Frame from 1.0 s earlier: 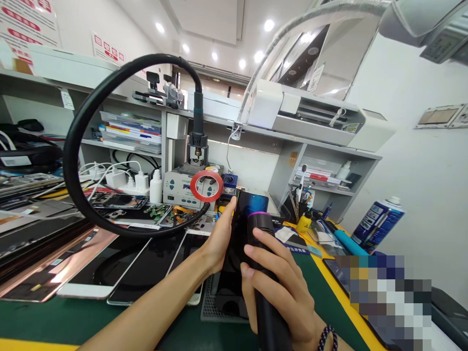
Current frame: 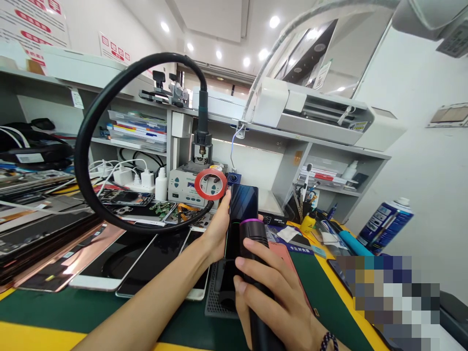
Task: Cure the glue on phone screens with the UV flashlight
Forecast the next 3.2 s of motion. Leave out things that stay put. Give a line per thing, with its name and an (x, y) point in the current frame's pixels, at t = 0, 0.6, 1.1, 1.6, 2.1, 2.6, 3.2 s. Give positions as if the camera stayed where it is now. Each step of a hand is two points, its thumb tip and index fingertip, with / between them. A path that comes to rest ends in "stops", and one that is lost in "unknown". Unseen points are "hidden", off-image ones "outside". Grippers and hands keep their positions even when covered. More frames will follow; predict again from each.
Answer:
black UV flashlight: (260, 283) (254, 287) (250, 292) (249, 292) (249, 293) (247, 295) (256, 293)
black phone screen: (238, 226) (238, 225) (239, 223) (239, 223) (239, 221) (239, 220) (236, 216)
left hand: (233, 191)/(261, 211) (231, 192)/(258, 211) (232, 192)/(258, 211) (230, 191)/(257, 208) (228, 190)/(253, 201) (230, 188)/(256, 205) (227, 187)/(253, 199)
right hand: (246, 284)/(238, 287) (243, 293)/(235, 300) (235, 296)/(235, 313) (236, 298)/(232, 312) (237, 301)/(231, 310) (233, 302)/(230, 310) (243, 292)/(236, 301)

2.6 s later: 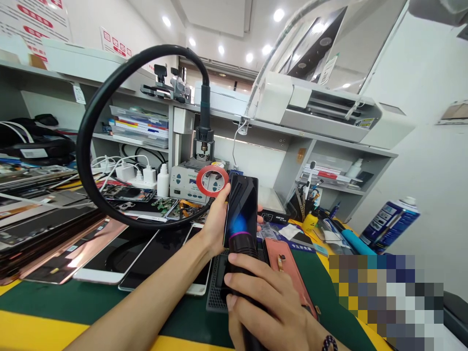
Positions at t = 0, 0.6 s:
right hand: (235, 298)/(232, 306) (245, 289)/(238, 297)

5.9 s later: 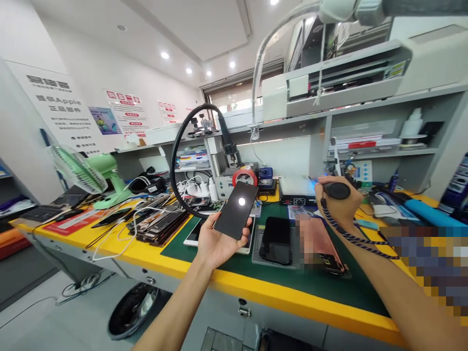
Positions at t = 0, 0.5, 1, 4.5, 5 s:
black UV flashlight: (331, 190) (335, 187) (342, 185) hidden (271, 231)
black phone screen: (236, 210) (266, 206) (275, 197) (267, 197) (269, 202)
left hand: (223, 213)/(244, 211) (257, 201)/(279, 203) (268, 183)/(290, 190) (258, 179)/(282, 190) (262, 181)/(288, 197)

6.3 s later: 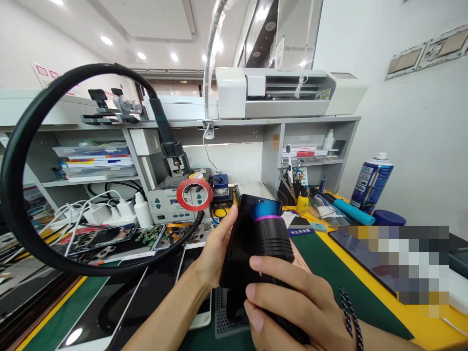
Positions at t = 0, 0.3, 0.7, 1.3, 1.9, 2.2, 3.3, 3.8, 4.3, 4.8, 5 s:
black UV flashlight: (282, 278) (283, 279) (283, 280) (306, 280) (317, 196) (312, 197) (315, 189) (314, 193) (312, 193) stops
black phone screen: (246, 244) (246, 244) (248, 246) (246, 244) (249, 251) (248, 254) (248, 251) (251, 253) stops
left hand: (238, 207)/(273, 225) (240, 209)/(275, 230) (240, 211)/(274, 230) (242, 208)/(268, 228) (247, 211)/(279, 241) (247, 213)/(276, 242) (247, 216)/(275, 243) (249, 218)/(279, 240) stops
right hand: (263, 301)/(252, 319) (262, 304)/(253, 322) (263, 301)/(252, 324) (291, 275)/(298, 285) (328, 167)/(312, 184) (321, 171)/(309, 184) (322, 168)/(312, 178) (322, 164)/(311, 178) (319, 166)/(309, 179) stops

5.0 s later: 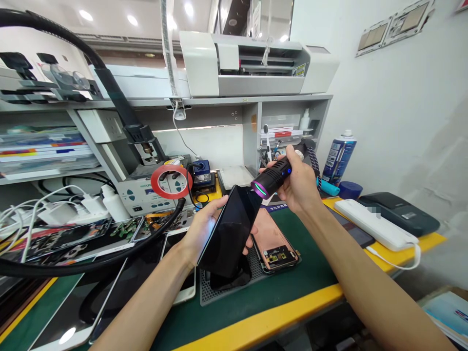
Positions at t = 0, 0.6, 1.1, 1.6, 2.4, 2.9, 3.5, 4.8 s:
black UV flashlight: (282, 171) (285, 168) (281, 170) (266, 179) (253, 191) (258, 189) (249, 203) (271, 190)
black phone screen: (230, 231) (228, 231) (228, 233) (227, 234) (224, 231) (219, 211) (215, 205) (209, 203)
left hand: (228, 199)/(254, 216) (227, 198)/(254, 216) (229, 201)/(252, 217) (227, 201)/(250, 212) (225, 199)/(245, 203) (210, 191)/(230, 189) (202, 187)/(227, 185) (195, 186)/(216, 181)
right hand: (288, 141)/(280, 157) (292, 140)/(285, 154) (281, 149)/(273, 158) (261, 164)/(254, 171) (247, 180)/(240, 187) (254, 177)/(248, 179) (238, 199)/(235, 192) (260, 181)/(256, 184)

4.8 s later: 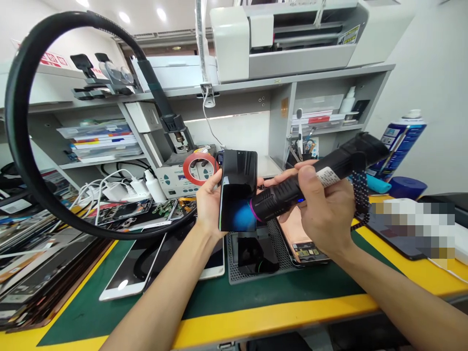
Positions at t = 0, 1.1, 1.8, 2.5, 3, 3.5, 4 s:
black UV flashlight: (316, 178) (359, 155) (369, 146) (370, 144) (368, 144) (363, 145) (363, 147)
black phone screen: (238, 190) (254, 202) (306, 233) (296, 236) (293, 233) (295, 233) (288, 231)
left hand: (225, 172)/(245, 169) (247, 179)/(278, 193) (309, 204)/(277, 198) (318, 216)/(286, 202) (322, 226)/(284, 204) (320, 229)/(281, 205) (317, 231)/(285, 214)
right hand: (303, 167)/(294, 171) (361, 135)/(334, 146) (369, 131)/(352, 134) (370, 131)/(359, 137) (368, 130)/(360, 136) (365, 133)/(356, 136) (363, 134)/(355, 138)

